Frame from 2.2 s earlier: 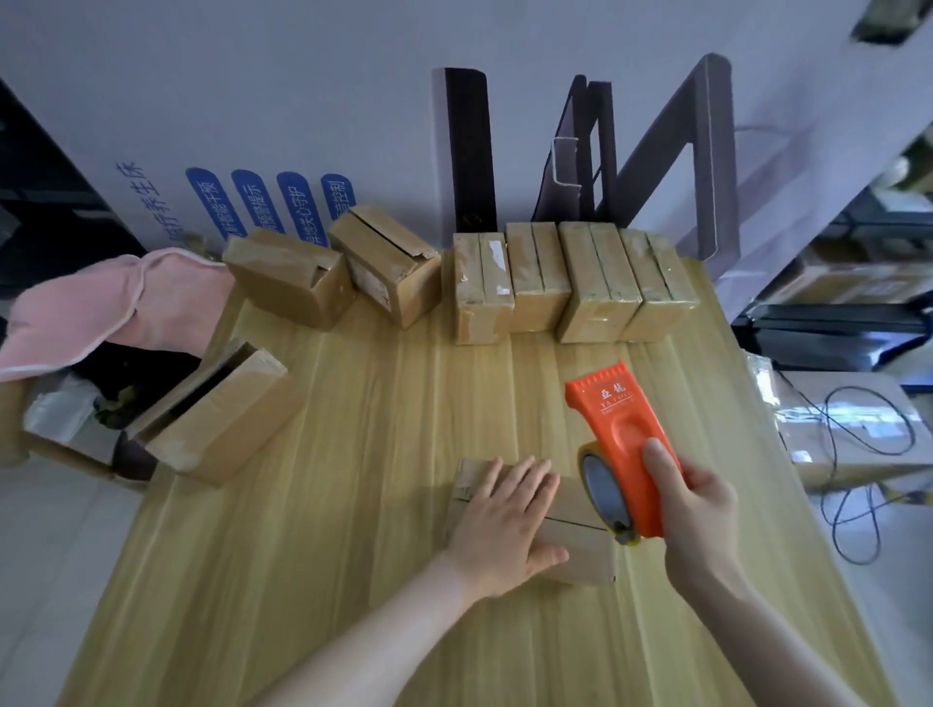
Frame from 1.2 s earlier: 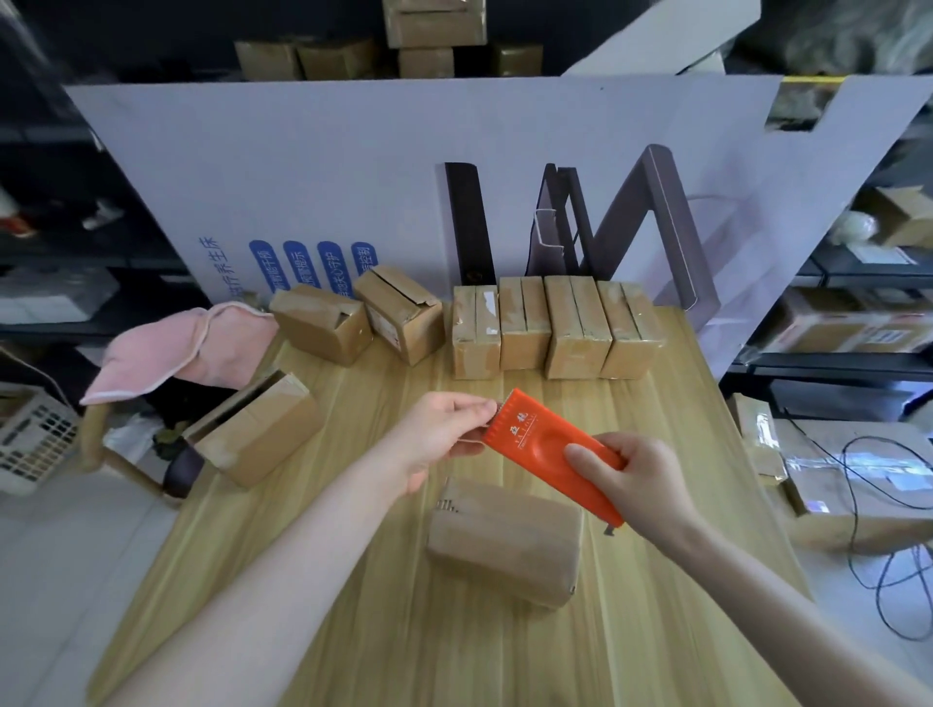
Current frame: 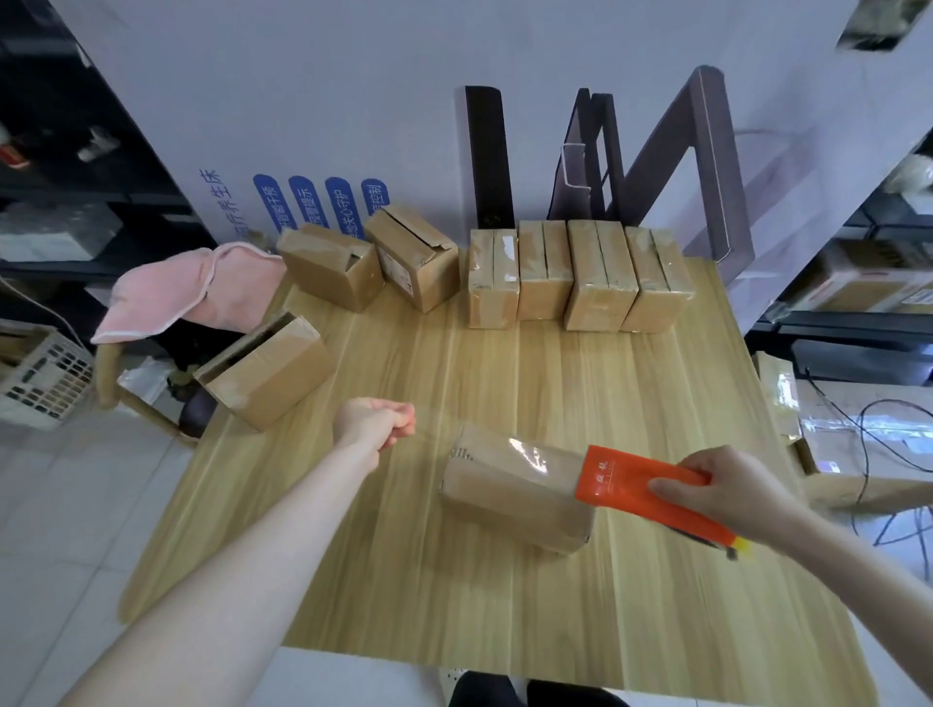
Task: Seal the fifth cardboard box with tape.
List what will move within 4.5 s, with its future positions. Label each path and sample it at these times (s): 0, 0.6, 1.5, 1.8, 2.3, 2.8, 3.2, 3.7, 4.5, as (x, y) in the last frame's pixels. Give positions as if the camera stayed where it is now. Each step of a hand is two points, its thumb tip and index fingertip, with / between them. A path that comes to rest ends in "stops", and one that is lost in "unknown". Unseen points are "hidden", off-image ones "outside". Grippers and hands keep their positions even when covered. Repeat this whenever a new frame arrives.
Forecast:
orange tape dispenser: (656, 497) (634, 500) (629, 504) (633, 506) (634, 511) (655, 531) (641, 529) (647, 467) (587, 435)
small brown cardboard box: (518, 490) (518, 490) (526, 487) (517, 485) (521, 483) (523, 485) (519, 484) (495, 516) (479, 517)
left hand: (412, 417)/(408, 415) (423, 449)/(418, 448) (481, 433)/(470, 401) (559, 450)/(551, 432) (563, 450)/(541, 458) (562, 452)/(541, 460) (565, 456)/(548, 456) (502, 447)/(480, 429) (523, 386)/(518, 386)
right hand: (648, 487)/(676, 505) (617, 481)/(654, 494) (621, 486)/(657, 503) (626, 492)/(655, 509) (635, 503)/(662, 523) (652, 516)/(683, 538) (629, 509)/(645, 529) (661, 468)/(667, 481) (600, 431)/(608, 445)

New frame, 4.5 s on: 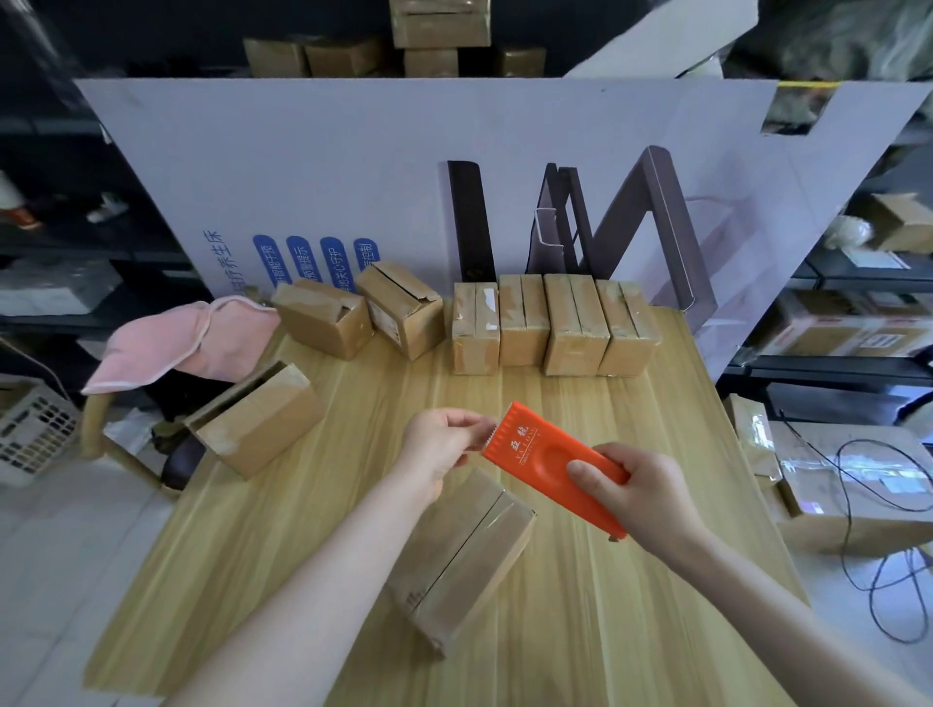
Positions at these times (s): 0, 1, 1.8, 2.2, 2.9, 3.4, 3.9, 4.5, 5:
orange tape dispenser: (557, 468) (630, 555) (577, 529) (565, 503) (566, 460) (537, 482) (542, 483) (539, 482) (546, 473)
small brown cardboard box: (461, 560) (461, 560) (471, 564) (474, 556) (510, 541) (515, 547) (514, 544) (519, 547) (467, 514)
left hand: (498, 425)/(494, 425) (451, 451)/(453, 460) (479, 479)/(474, 469) (474, 473)/(471, 465) (438, 500)/(436, 520) (444, 480)/(427, 465) (471, 466)/(476, 482) (489, 493)/(482, 468) (441, 527)/(421, 532)
right hand: (568, 465)/(576, 477) (629, 545)/(656, 570) (574, 513)/(602, 534) (565, 488)/(572, 506) (572, 444)/(589, 484) (546, 461)/(557, 501) (549, 463)/(561, 502) (550, 467)/(558, 508) (560, 457)/(561, 496)

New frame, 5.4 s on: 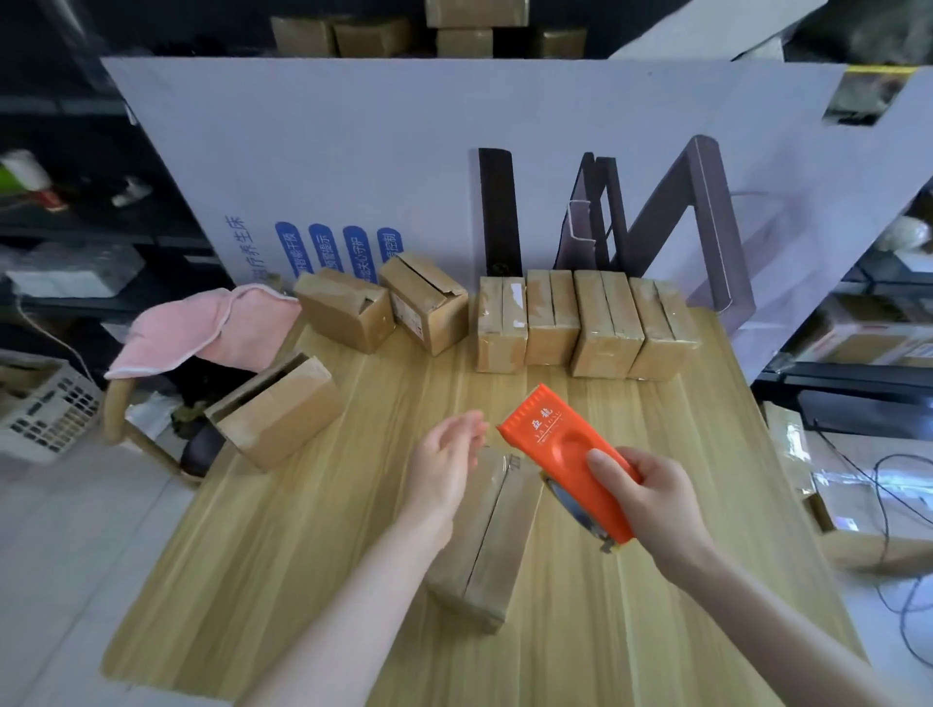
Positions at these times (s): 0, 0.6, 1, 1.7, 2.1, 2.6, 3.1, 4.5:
orange tape dispenser: (571, 465) (583, 472) (581, 467) (654, 480) (628, 487) (592, 487) (580, 479) (569, 474)
small brown cardboard box: (485, 536) (485, 536) (485, 536) (485, 536) (485, 536) (489, 540) (490, 536) (549, 539)
left hand: (471, 416)/(486, 421) (516, 417)/(528, 427) (513, 427)/(513, 425) (442, 426)/(454, 414) (465, 432)/(466, 433) (464, 448)/(440, 451) (484, 459)/(479, 445) (498, 459)/(488, 459)
right hand: (587, 452)/(585, 480) (589, 464)/(598, 486) (589, 459)/(595, 468) (652, 467)/(671, 483) (617, 474)/(649, 492) (589, 473)/(620, 491) (574, 461)/(593, 478) (577, 449)/(591, 491)

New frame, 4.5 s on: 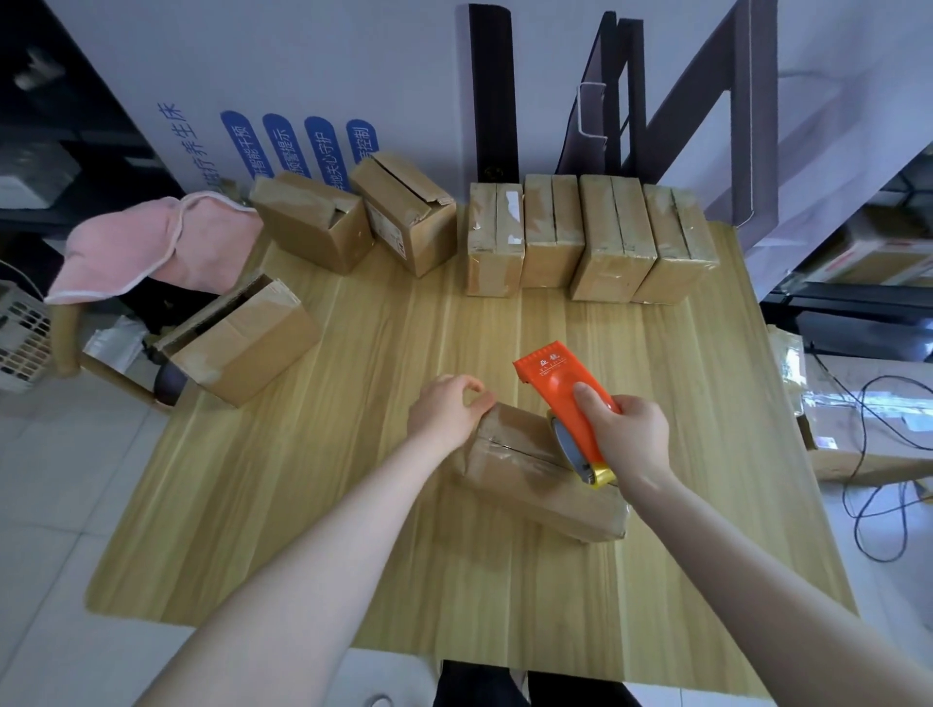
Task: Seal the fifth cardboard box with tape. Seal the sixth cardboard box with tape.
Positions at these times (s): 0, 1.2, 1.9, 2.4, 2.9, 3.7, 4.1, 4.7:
orange tape dispenser: (570, 411) (569, 410) (600, 383) (570, 336) (528, 260) (580, 295) (617, 351) (576, 353)
small brown cardboard box: (544, 474) (549, 473) (479, 414) (459, 341) (455, 320) stops
cardboard box with white label: (404, 213) (404, 213) (404, 213) (404, 213) (403, 202) (394, 184) (413, 469) (445, 481)
left hand: (491, 392)/(480, 391) (499, 432)/(487, 396) (498, 433)/(453, 397) (507, 368)/(473, 329) (391, 220)/(427, 160) (436, 228)/(456, 114) (485, 530)/(492, 388) (499, 382)/(498, 304)
right hand: (581, 384)/(594, 429) (581, 388)/(595, 432) (617, 358)/(622, 402) (584, 313)/(582, 350) (548, 242)/(539, 281) (601, 277)/(586, 314) (642, 328)/(631, 375) (595, 331)/(591, 379)

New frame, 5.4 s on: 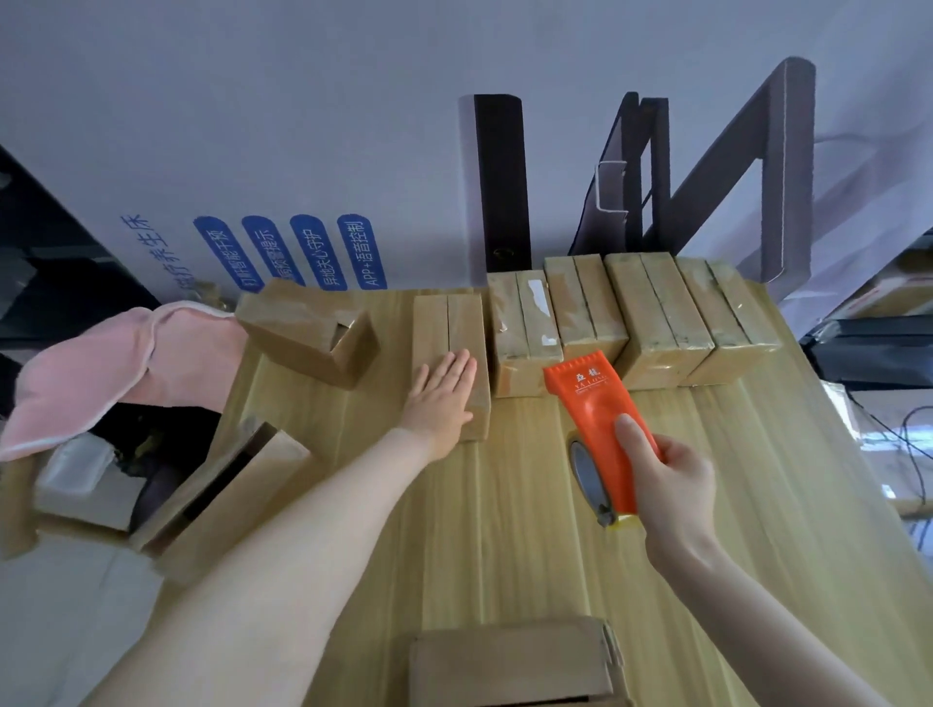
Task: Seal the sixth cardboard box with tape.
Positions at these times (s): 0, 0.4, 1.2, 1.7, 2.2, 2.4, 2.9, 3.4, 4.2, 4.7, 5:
orange tape dispenser: (602, 437) (625, 447) (760, 553) (817, 631) (711, 682) (657, 675) (777, 665) (694, 637) (690, 641) stops
small brown cardboard box: (450, 364) (462, 326) (463, 334) stops
cardboard box with white label: (518, 671) (518, 671) (535, 669) (570, 656) (570, 656) (570, 656) (570, 656) (570, 656) (565, 645) (572, 666) (582, 686)
left hand: (463, 403)/(469, 352) (473, 362)/(482, 312) (613, 650)/(562, 567) (621, 496)/(659, 523) (583, 570)/(589, 575) (528, 553)/(533, 565) (411, 621)/(415, 623) (410, 627)/(414, 640) (445, 619)/(428, 618) (480, 608)/(476, 588) (543, 596)/(524, 545)
right hand: (622, 415)/(619, 452) (643, 426)/(633, 467) (777, 523)/(795, 584) (862, 628)/(825, 640) (739, 678)/(743, 694) (670, 679)/(684, 679) (763, 656)/(807, 671) (647, 617)/(684, 587) (668, 610)/(714, 621) (666, 612)/(708, 619) (668, 624)/(712, 630)

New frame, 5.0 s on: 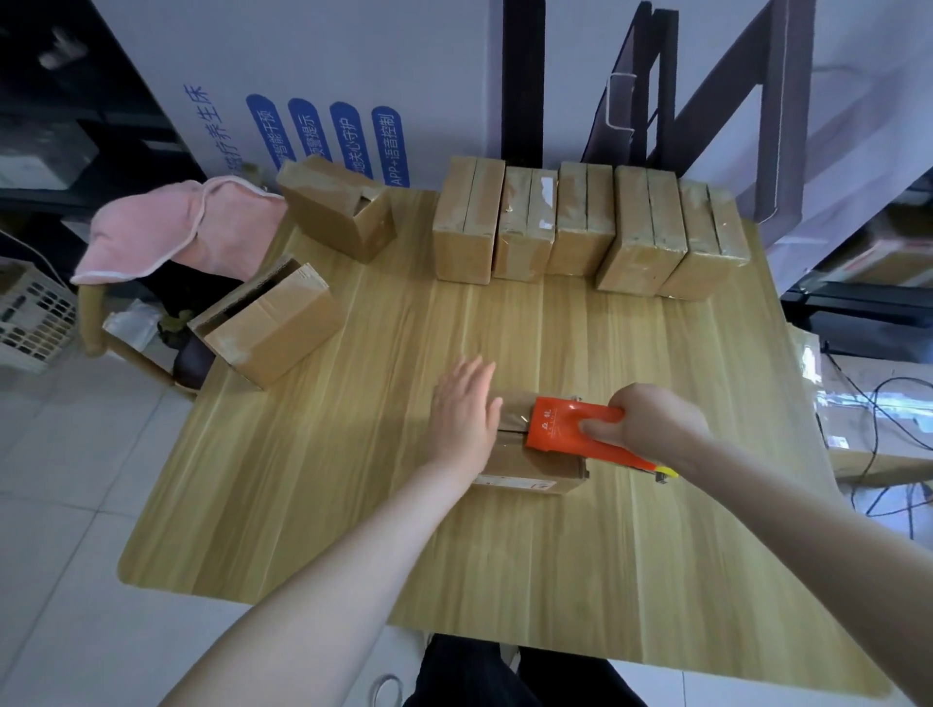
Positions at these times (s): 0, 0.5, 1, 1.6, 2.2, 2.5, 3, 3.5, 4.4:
orange tape dispenser: (595, 436) (601, 433) (663, 442) (626, 450) (635, 404) (625, 386) (611, 386) (691, 433) (628, 475)
cardboard box with white label: (509, 443) (513, 437) (513, 436) (512, 434) (519, 475) (501, 480) stops
left hand: (494, 394)/(486, 361) (516, 396)/(505, 400) (511, 396)/(503, 401) (536, 411)/(511, 395) (515, 401)/(495, 388) (553, 322)/(571, 330) (545, 330)/(541, 332) (474, 330)/(490, 319) (498, 388)/(505, 388)
right hand: (582, 418)/(616, 427) (596, 421)/(624, 434) (652, 431)/(679, 441) (615, 432)/(640, 449) (647, 400)/(659, 419) (639, 385)/(652, 405) (621, 381)/(624, 388) (700, 428)/(714, 453) (629, 461)/(653, 487)

